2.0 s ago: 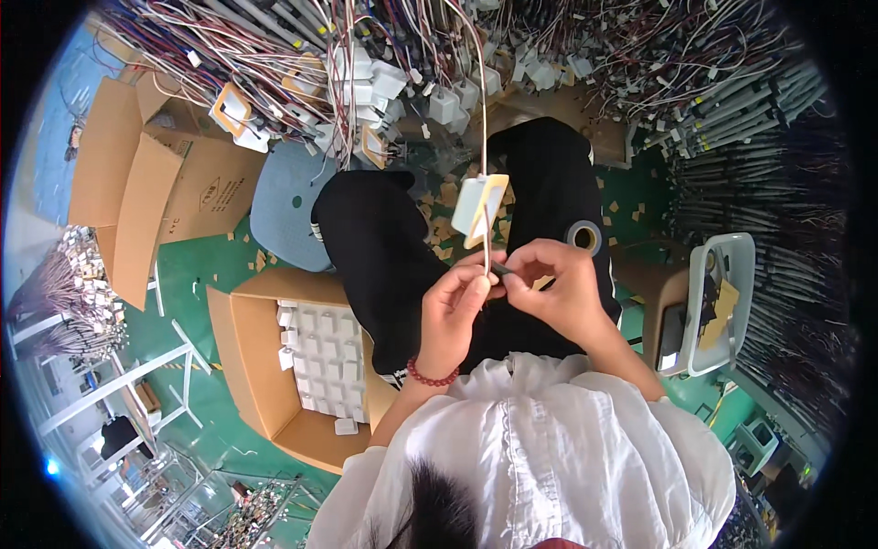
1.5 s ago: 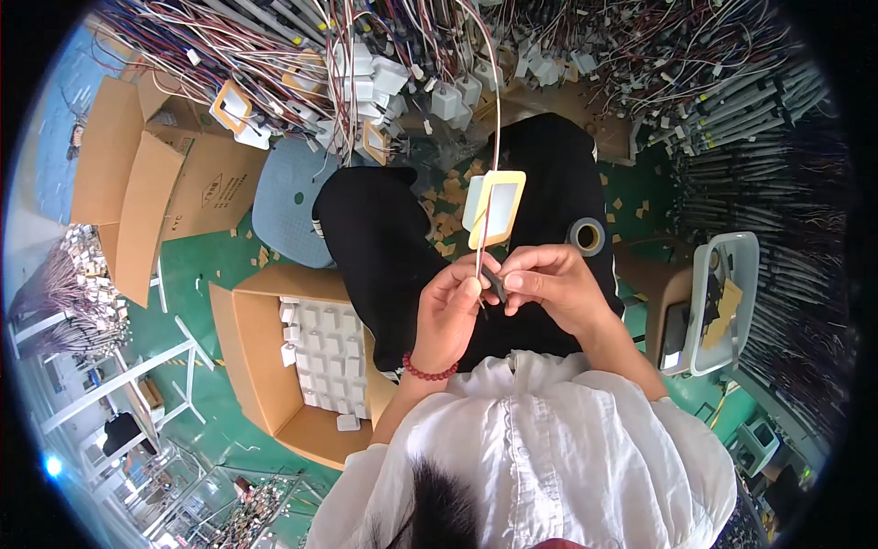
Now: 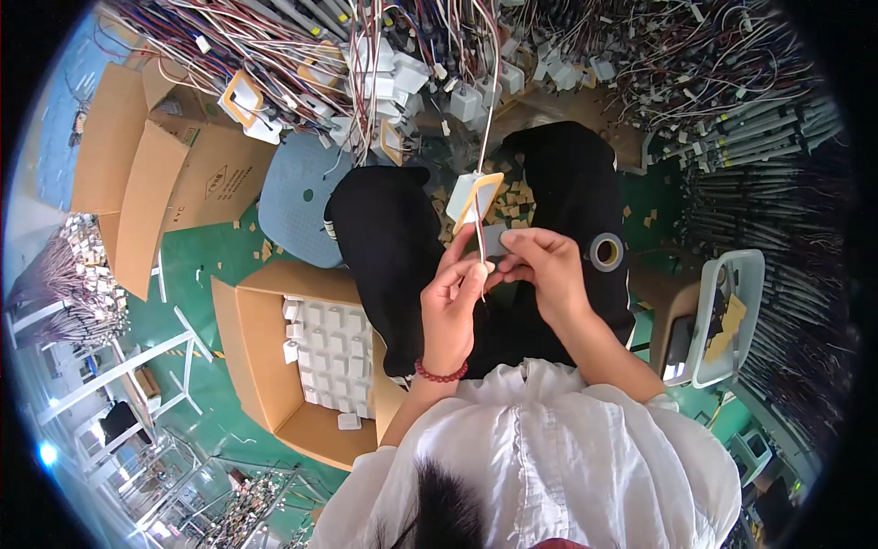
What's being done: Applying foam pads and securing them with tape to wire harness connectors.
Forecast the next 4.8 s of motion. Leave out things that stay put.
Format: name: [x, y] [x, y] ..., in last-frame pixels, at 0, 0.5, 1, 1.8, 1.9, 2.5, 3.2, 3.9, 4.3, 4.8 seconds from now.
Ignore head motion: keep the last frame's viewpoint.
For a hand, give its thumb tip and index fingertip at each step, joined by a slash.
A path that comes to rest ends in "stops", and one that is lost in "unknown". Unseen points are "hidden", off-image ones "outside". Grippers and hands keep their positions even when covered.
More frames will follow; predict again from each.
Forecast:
white connector housing with yellow rim: [475, 198] [473, 197] [510, 191] [501, 184] [498, 189] [481, 261] [499, 330] [503, 335] [495, 304] [511, 282]
red and white harness wire: [491, 117] [487, 118] [513, 106] [508, 101] [502, 100] [512, 119] [569, 141] [597, 125] [560, 125] [560, 142]
dark gray foam pad: [494, 242] [485, 244] [501, 256] [513, 270] [508, 272] hidden hidden hidden hidden hidden
gray tape roll: [605, 251] [605, 251] [605, 251] [605, 251] [605, 251] [605, 251] [605, 251] [605, 251] [605, 251] [570, 296]
left hand: [480, 271]/[491, 262] [484, 268]/[491, 266] [489, 279]/[504, 281] [475, 267]/[462, 238] [462, 246]/[439, 203] [486, 275]/[469, 220] [512, 330]/[454, 249] [516, 325]/[477, 244] [493, 309]/[453, 232] [551, 304]/[541, 278]
right hand: [510, 238]/[504, 241] [502, 241]/[496, 246] [533, 241]/[485, 245] [515, 254]/[497, 262] [512, 256]/[493, 266] [505, 304]/[501, 282] [503, 292]/[496, 283] [511, 306]/[506, 285] [609, 252]/[605, 199] [560, 328]/[563, 265]

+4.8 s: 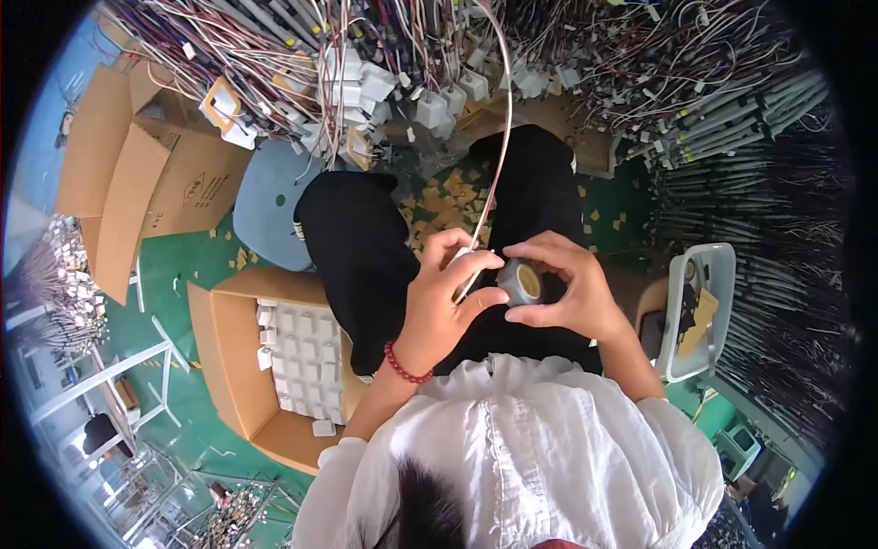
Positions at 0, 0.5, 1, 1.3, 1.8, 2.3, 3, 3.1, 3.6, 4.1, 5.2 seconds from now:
white connector housing with yellow rim: [464, 272] [448, 314] [457, 334] [455, 332] [437, 339] [440, 299] [429, 330] [423, 330] [434, 320] [430, 334] [434, 338]
red and white harness wire: [506, 137] [494, 144] [509, 150] [512, 158] [517, 157] [517, 160] [506, 173] [510, 170] [495, 168] [487, 175] [485, 157]
gray tape roll: [521, 283] [514, 266] [500, 307] [499, 317] [500, 325] [499, 303] [470, 290] [472, 295] [495, 319] [456, 291] [481, 304]
left hand: [503, 292]/[493, 266] [472, 345]/[424, 219] [464, 342]/[433, 206] [459, 340]/[442, 211] [448, 324]/[445, 304] [430, 300]/[425, 304] [420, 313]/[399, 316] [423, 313]/[395, 311] [412, 310]/[401, 330] [422, 318]/[405, 318] [434, 324]/[439, 308]
right hand: [515, 315]/[514, 254] [519, 312]/[496, 258] [516, 350]/[470, 303] [518, 356]/[467, 320] [523, 365]/[476, 306] [515, 305]/[483, 308] [487, 331]/[455, 252] [485, 339]/[445, 271] [511, 321]/[470, 320] [484, 329]/[462, 268] [490, 319]/[441, 261]

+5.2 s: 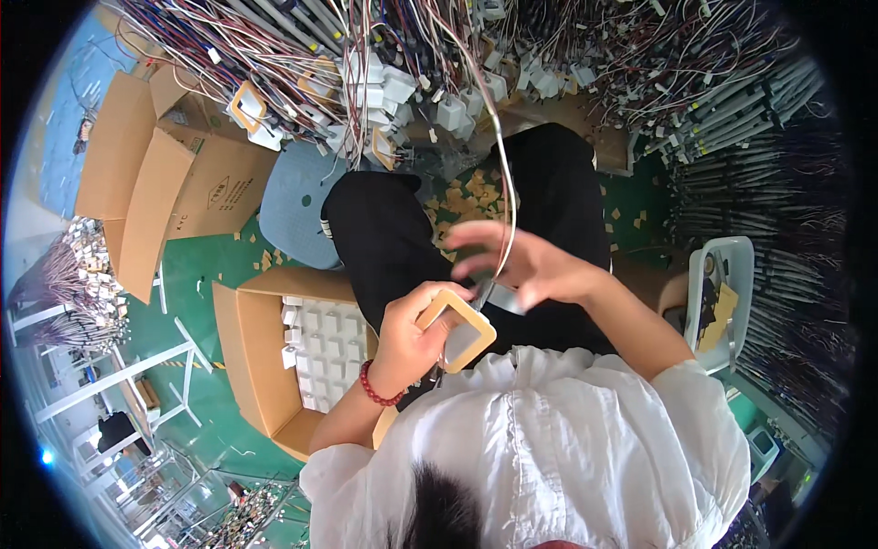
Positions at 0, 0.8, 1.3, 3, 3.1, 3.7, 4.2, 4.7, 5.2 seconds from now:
white connector housing with yellow rim: [457, 329] [483, 183] hidden hidden hidden hidden hidden hidden hidden
red and white harness wire: [502, 151] [490, 95] hidden hidden hidden hidden hidden hidden hidden
gray tape roll: [502, 294] [588, 243] [581, 244] stops
white connector housing with yellow rim: hidden hidden hidden [306, 309] [328, 316] [379, 314] [372, 323] [386, 313] [417, 285]
red and white harness wire: hidden hidden [366, 57] [390, 123] [380, 119] [518, 82] [524, 102] [519, 121] [479, 127]
left hand: [457, 316]/[461, 300] [451, 187]/[430, 151] [344, 122]/[340, 125] [311, 317]/[297, 307] [331, 336]/[316, 308] [409, 355]/[362, 296] [416, 352]/[338, 308] [427, 346]/[351, 299] [429, 287]/[425, 273]
right hand: [511, 307]/[463, 253] [581, 242]/[581, 233] [556, 249]/[553, 217] [388, 260]/[383, 254] [372, 272]/[364, 263] [420, 305]/[413, 298] [418, 311]/[405, 306] [419, 289]/[417, 278] [438, 257]/[427, 255]

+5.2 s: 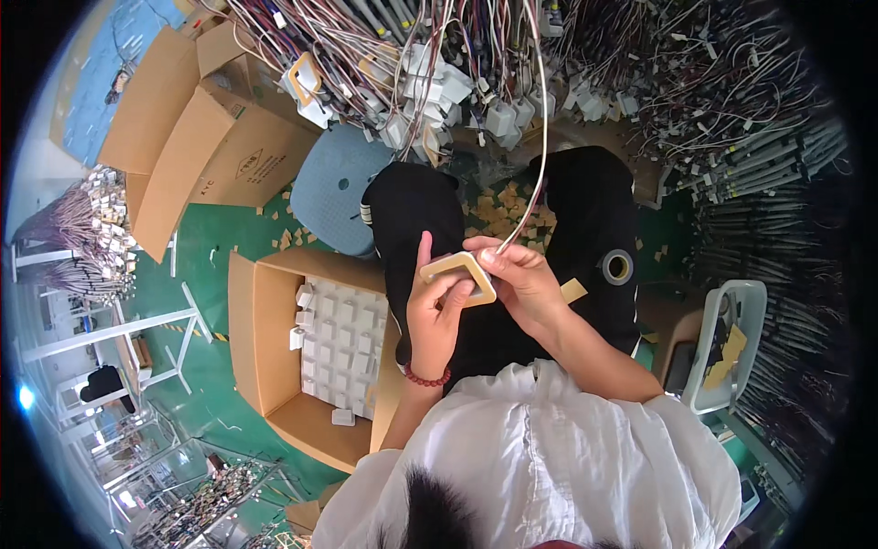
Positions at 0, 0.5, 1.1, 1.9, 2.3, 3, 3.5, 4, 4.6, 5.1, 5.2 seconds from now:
white connector housing with yellow rim: [458, 280] [485, 256] [549, 194] [550, 202] [545, 205] [550, 211] [525, 209] [526, 209] [521, 201] [533, 198] [543, 198]
red and white harness wire: [545, 137] [551, 131] [540, 125] [557, 124] [550, 129] [556, 135] [507, 130] [510, 124] [505, 85] [512, 97] [525, 96]
left hand: [471, 284]/[468, 270] [484, 279]/[493, 277] [501, 298]/[508, 303] [494, 300]/[510, 289] [447, 275]/[491, 246] [497, 294]/[518, 254] [485, 317]/[499, 265] [477, 327]/[495, 267] [468, 275]/[468, 253] [494, 231]/[496, 235] [503, 229]/[507, 232]
right hand: [486, 255]/[475, 252] [492, 270]/[496, 227] [519, 263]/[512, 267] [521, 267]/[514, 264] [519, 269]/[513, 268] [512, 273]/[508, 264] [523, 264]/[500, 252] [525, 264]/[509, 252] [514, 262]/[525, 247] [521, 248]/[531, 237] [527, 246]/[538, 235]

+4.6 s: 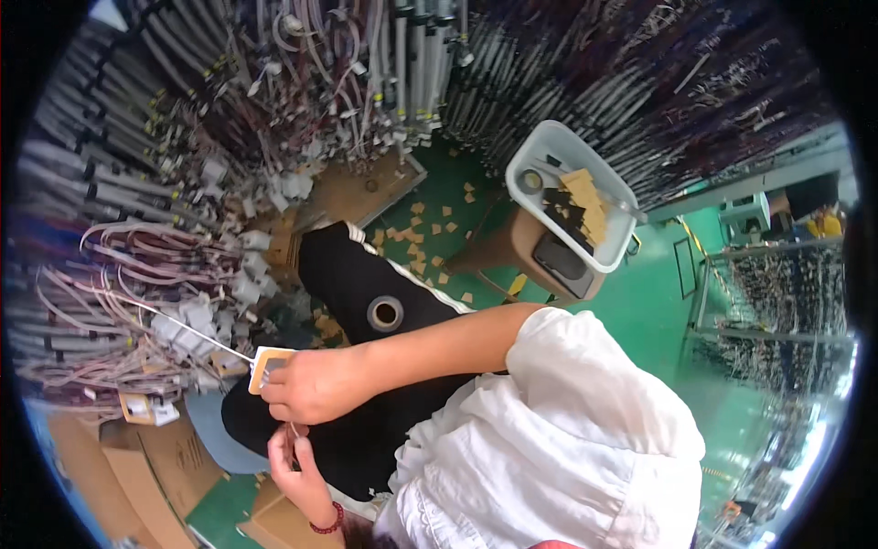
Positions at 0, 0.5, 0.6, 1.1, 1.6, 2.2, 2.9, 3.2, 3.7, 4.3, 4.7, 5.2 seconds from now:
white connector housing with yellow rim: [272, 371] [279, 354] [283, 347] [274, 364] [249, 364] [232, 366] [243, 366] [245, 355] [244, 366] [244, 367] [248, 362] [238, 369]
red and white harness wire: [185, 327] [197, 326] [199, 317] [195, 314] [193, 302] [177, 287] [186, 290] [192, 286] [191, 300] stops
dark gray foam pad: hidden hidden hidden hidden [549, 199] [322, 340] [283, 421] [292, 413] [290, 421] [291, 421] [294, 421] [278, 407]
left hand: [303, 440]/[292, 424] [288, 397]/[294, 394] [288, 392]/[295, 388] [284, 399]/[302, 405] [258, 406]/[262, 385] [254, 409]/[256, 393] [263, 410]/[267, 401] [270, 400]/[273, 390] [270, 408]/[272, 398] [271, 409]/[272, 400] [274, 407]/[273, 398] [266, 410]/[265, 394]
right hand: [301, 417]/[296, 402] [300, 399]/[298, 385] [303, 393]/[301, 378] [549, 190]/[551, 178] [554, 197]/[558, 196] [340, 340]/[335, 324] [301, 428]/[290, 418] [302, 416]/[295, 412] [300, 425]/[292, 418] [300, 430]/[296, 422] [293, 419]/[298, 421] [299, 391]/[303, 392]

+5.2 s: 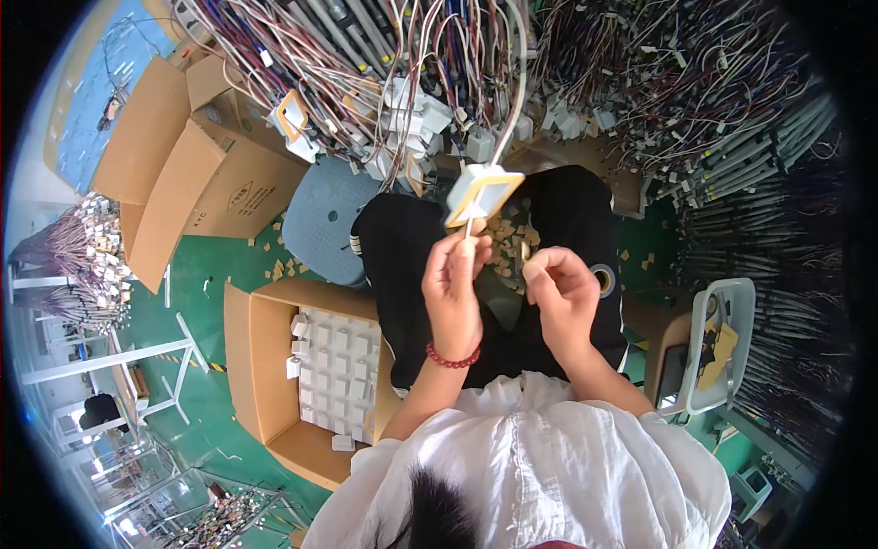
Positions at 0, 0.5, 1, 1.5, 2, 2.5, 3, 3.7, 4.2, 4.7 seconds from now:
white connector housing with yellow rim: [483, 195] [498, 198] [490, 200] [485, 127] [477, 143] [501, 150] [506, 153] [466, 184] [497, 268] [441, 321]
red and white harness wire: [517, 110] [520, 110] [508, 109] [481, 91] [481, 91] [507, 88] [503, 94] [456, 98] [467, 140] [423, 149]
dark gray foam pad: [479, 257] [495, 263] [486, 256] [453, 158] [472, 249] [467, 256] [495, 264] [500, 282] hidden hidden
left hand: [467, 248]/[477, 236] [474, 248]/[483, 240] [467, 247]/[475, 238] [457, 257]/[469, 258] [465, 269]/[475, 267] [462, 269]/[475, 277] [485, 283]/[496, 285] [433, 165]/[442, 118] [503, 277]/[488, 233] [447, 296]/[426, 233]
right hand: [525, 267]/[525, 271] [525, 269]/[524, 275] [501, 263]/[503, 258] [484, 157]/[476, 158] [496, 244]/[493, 249] [508, 255]/[492, 256] [522, 252]/[480, 260] [511, 265]/[487, 276] [505, 289]/[507, 275] [458, 298]/[463, 297]

